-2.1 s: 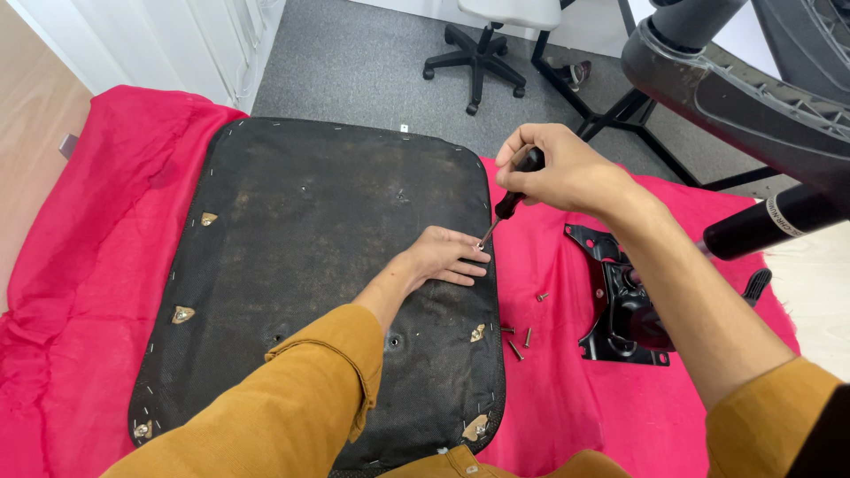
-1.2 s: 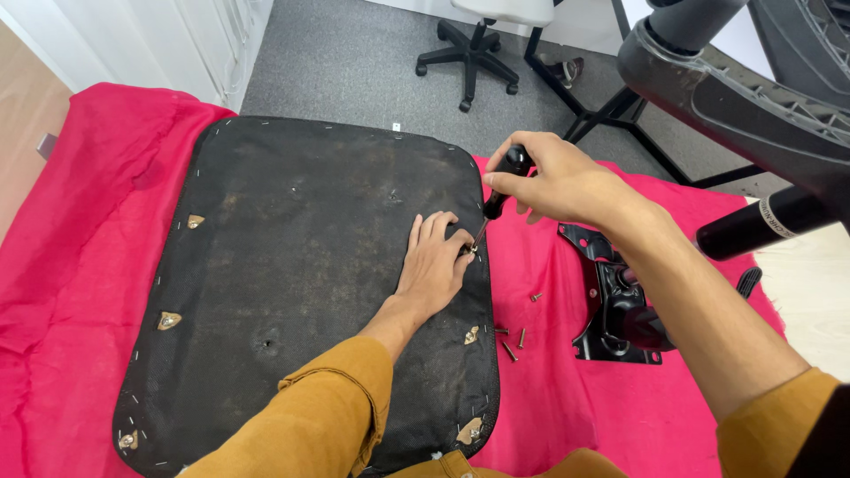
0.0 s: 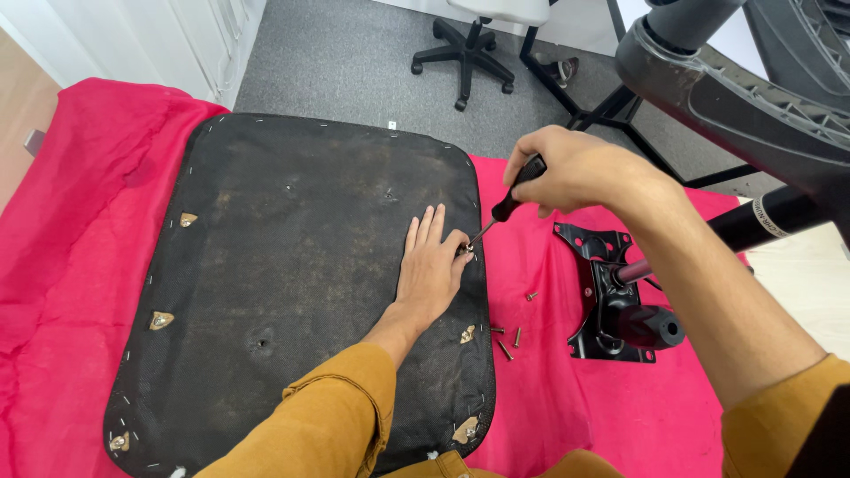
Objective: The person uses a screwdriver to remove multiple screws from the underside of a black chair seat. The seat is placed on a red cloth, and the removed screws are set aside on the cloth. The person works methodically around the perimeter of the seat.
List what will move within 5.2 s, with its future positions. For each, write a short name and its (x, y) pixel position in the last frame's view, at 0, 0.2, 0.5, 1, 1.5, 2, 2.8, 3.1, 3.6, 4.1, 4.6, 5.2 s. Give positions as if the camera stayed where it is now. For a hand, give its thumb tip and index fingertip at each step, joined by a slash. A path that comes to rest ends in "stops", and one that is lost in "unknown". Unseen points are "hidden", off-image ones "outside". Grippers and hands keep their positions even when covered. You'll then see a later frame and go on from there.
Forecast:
left hand: (469, 255)/(462, 245) (476, 266)/(467, 239) (473, 269)/(467, 241) (472, 268)/(465, 242) (469, 269)/(464, 243) (470, 270)/(463, 248) (481, 237)/(472, 232) (484, 242)/(471, 237) (484, 233)/(480, 228) (487, 235)/(479, 228) (485, 237)/(478, 236) (490, 234)/(485, 228)
right hand: (515, 198)/(516, 186) (499, 203)/(514, 188) (498, 154)/(515, 162) (514, 172)/(520, 190) (514, 179)/(528, 189) (524, 220)/(518, 203) (492, 161)/(511, 172) (509, 144)/(510, 159) (517, 156)/(480, 162) (513, 153)/(507, 156) (539, 147)/(500, 148) (568, 128)/(529, 155)

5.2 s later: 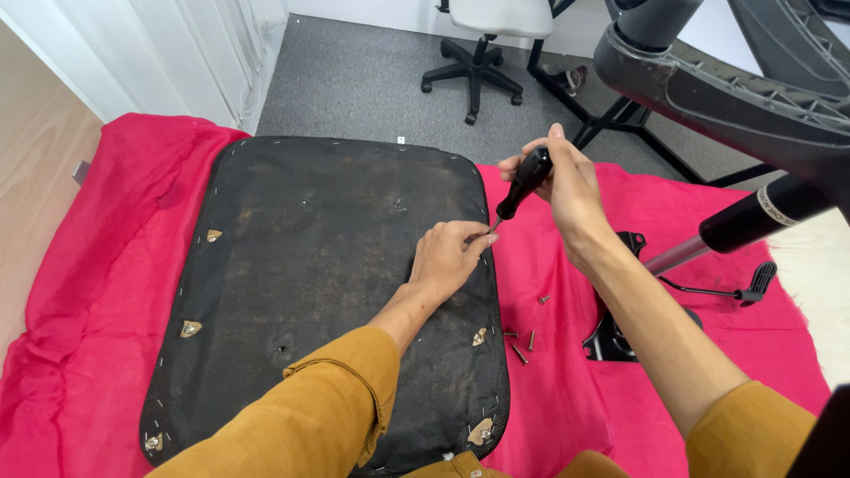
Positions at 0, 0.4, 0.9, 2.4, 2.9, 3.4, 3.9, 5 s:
black-handled screwdriver: (510, 203) (508, 202) (500, 202) (500, 212) (495, 213) (497, 218) (506, 209) (496, 207)
left hand: (494, 237)/(490, 232) (496, 239)/(485, 236) (490, 237)/(487, 240) (484, 244)/(484, 236) (487, 248)/(477, 244) (495, 243)/(487, 241) stops
right hand: (561, 131)/(526, 159) (539, 134)/(526, 146) (538, 135)/(501, 146) (541, 158)/(505, 170) (541, 154)/(494, 177) (525, 136)/(502, 196) (536, 151)/(514, 161) (521, 154)/(503, 166)

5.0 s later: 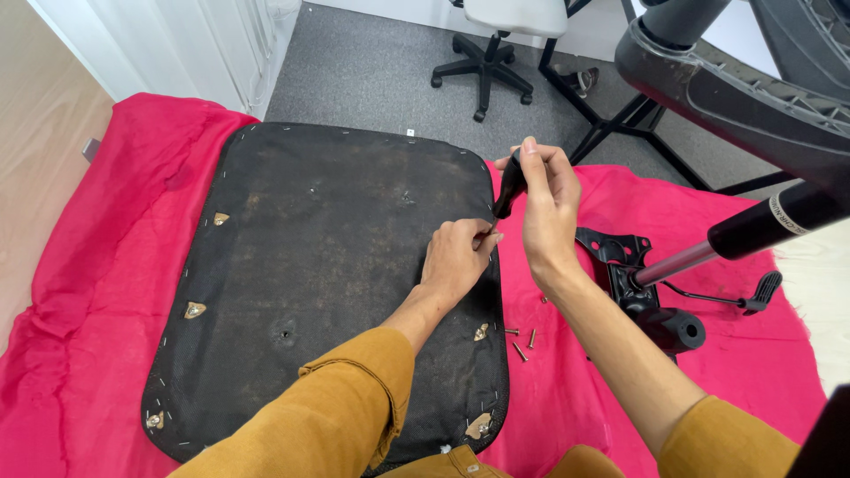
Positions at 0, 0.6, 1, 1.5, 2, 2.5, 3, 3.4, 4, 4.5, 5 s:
left hand: (499, 234)/(491, 230) (485, 249)/(489, 239) (488, 246)/(488, 240) (487, 245)/(485, 236) (494, 239)/(488, 234) (497, 239)/(495, 230) (498, 239)/(488, 236) (499, 241)/(483, 236) (496, 243)/(486, 244) (499, 246)/(484, 243) (484, 249)/(482, 244)
right hand: (532, 146)/(514, 158) (559, 148)/(522, 173) (524, 147)/(518, 176) (516, 169)/(514, 188) (528, 146)/(513, 149) (544, 152)/(519, 159) (535, 148)/(511, 150) (520, 141)/(503, 145) (537, 132)/(495, 150) (549, 128)/(516, 163) (570, 125)/(522, 157)

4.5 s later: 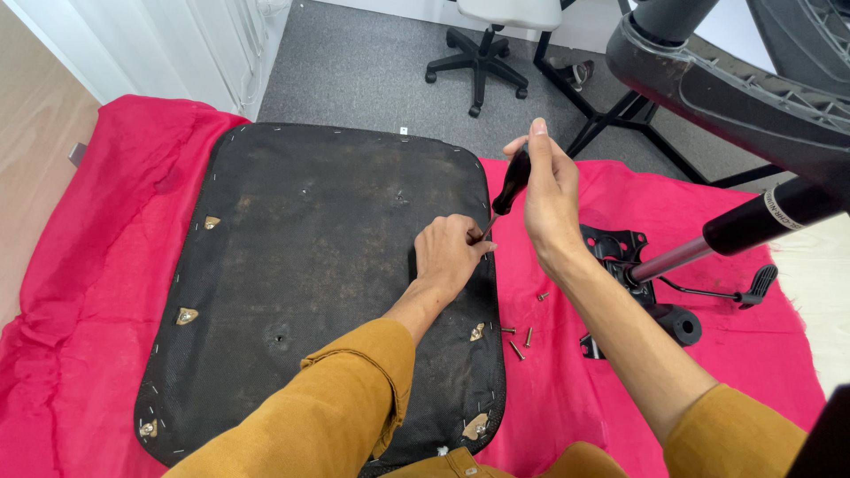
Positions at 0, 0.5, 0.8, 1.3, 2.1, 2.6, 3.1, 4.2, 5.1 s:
black-handled screwdriver: (505, 198) (510, 199) (507, 201) (508, 201) (507, 196) (506, 201) (522, 192) (557, 306) (537, 289)
long metal screw: hidden (482, 245) (483, 245) (480, 248) (480, 243) (480, 248) (473, 232) (513, 278) hidden
left hand: (494, 245)/(479, 242) (479, 248)/(478, 242) (485, 247)/(477, 244) (483, 254)/(476, 249) (488, 245)/(475, 244) (482, 248)/(477, 244) (479, 235)/(472, 235) (509, 283)/(500, 269) (504, 390)/(490, 301)
right hand: (541, 125)/(510, 161) (563, 122)/(515, 155) (524, 138)/(516, 150) (526, 136)/(512, 160) (553, 126)/(506, 159) (551, 125)/(509, 158) (569, 118)/(539, 150) (522, 272)/(520, 266) (513, 221)/(509, 242)

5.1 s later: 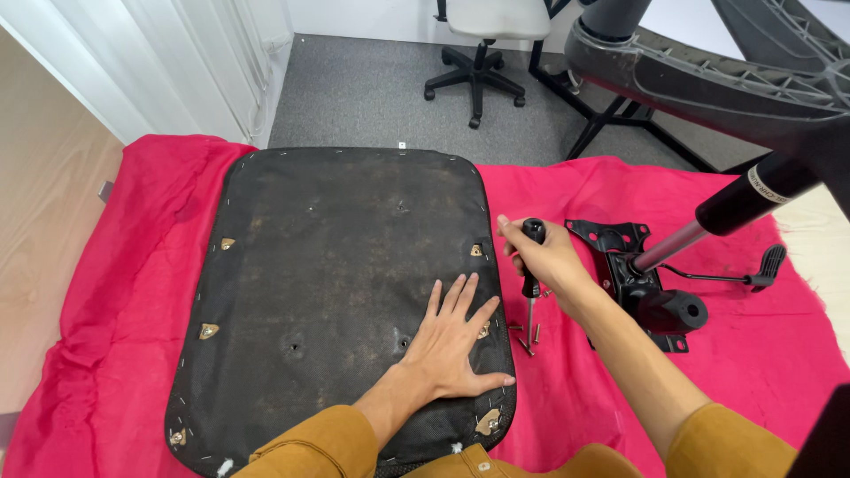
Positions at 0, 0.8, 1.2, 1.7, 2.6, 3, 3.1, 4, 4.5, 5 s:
black-handled screwdriver: (531, 281) (497, 288) (495, 309) (509, 278) (512, 230) (509, 234) (506, 234) (504, 244) (502, 256) (499, 260)
black chair seat: (348, 300) (348, 300) (350, 297) (355, 283) (338, 282) stops
metal screw: (483, 331) (483, 331) (483, 331) (483, 331) (483, 331) (481, 287) stops
left hand: (508, 382)/(489, 298) (332, 245)/(287, 228) (236, 250)/(199, 275) (218, 250)/(207, 294) (407, 272)/(386, 255) (478, 294)/(474, 280) stops
right hand: (502, 219)/(502, 239) (521, 237)/(514, 262) (504, 247)/(500, 275) (495, 208)/(487, 228) (519, 157)/(529, 182) (509, 164)/(523, 192) (503, 167)/(517, 196) (494, 207)/(509, 220) (496, 243)/(518, 254) (497, 250)/(538, 255)

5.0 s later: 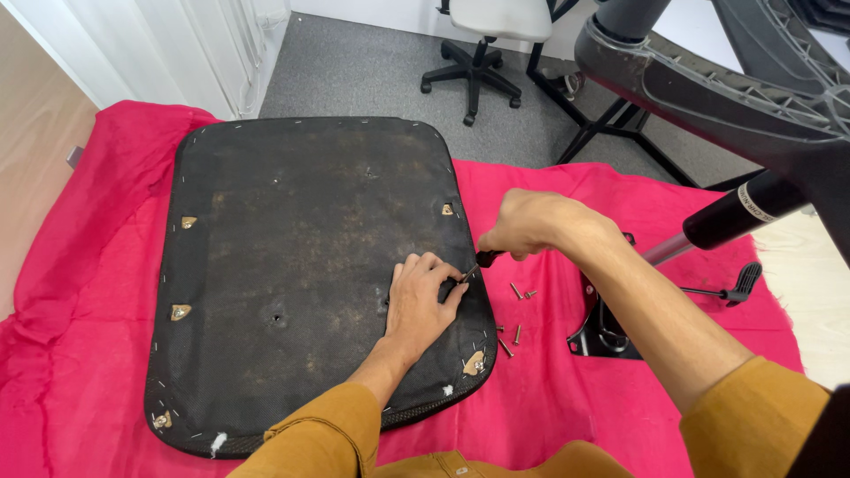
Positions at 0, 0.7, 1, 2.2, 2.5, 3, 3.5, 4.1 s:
black-handled screwdriver: (486, 258) (480, 259) (485, 241) (494, 251) (484, 250) (488, 252) stops
left hand: (464, 287)/(458, 281) (465, 283)/(461, 276) (465, 283)/(461, 277) (468, 300)/(460, 271) (462, 294)/(461, 275) (463, 294)/(462, 276) (468, 304)/(460, 279) (470, 299)/(466, 273)
right hand: (485, 247)/(527, 254) (477, 259)/(491, 248) (478, 203)/(510, 220) (518, 256)/(498, 244) (461, 258)/(486, 247) (480, 224)/(503, 252) (504, 263)/(497, 247) (492, 231)/(496, 234)

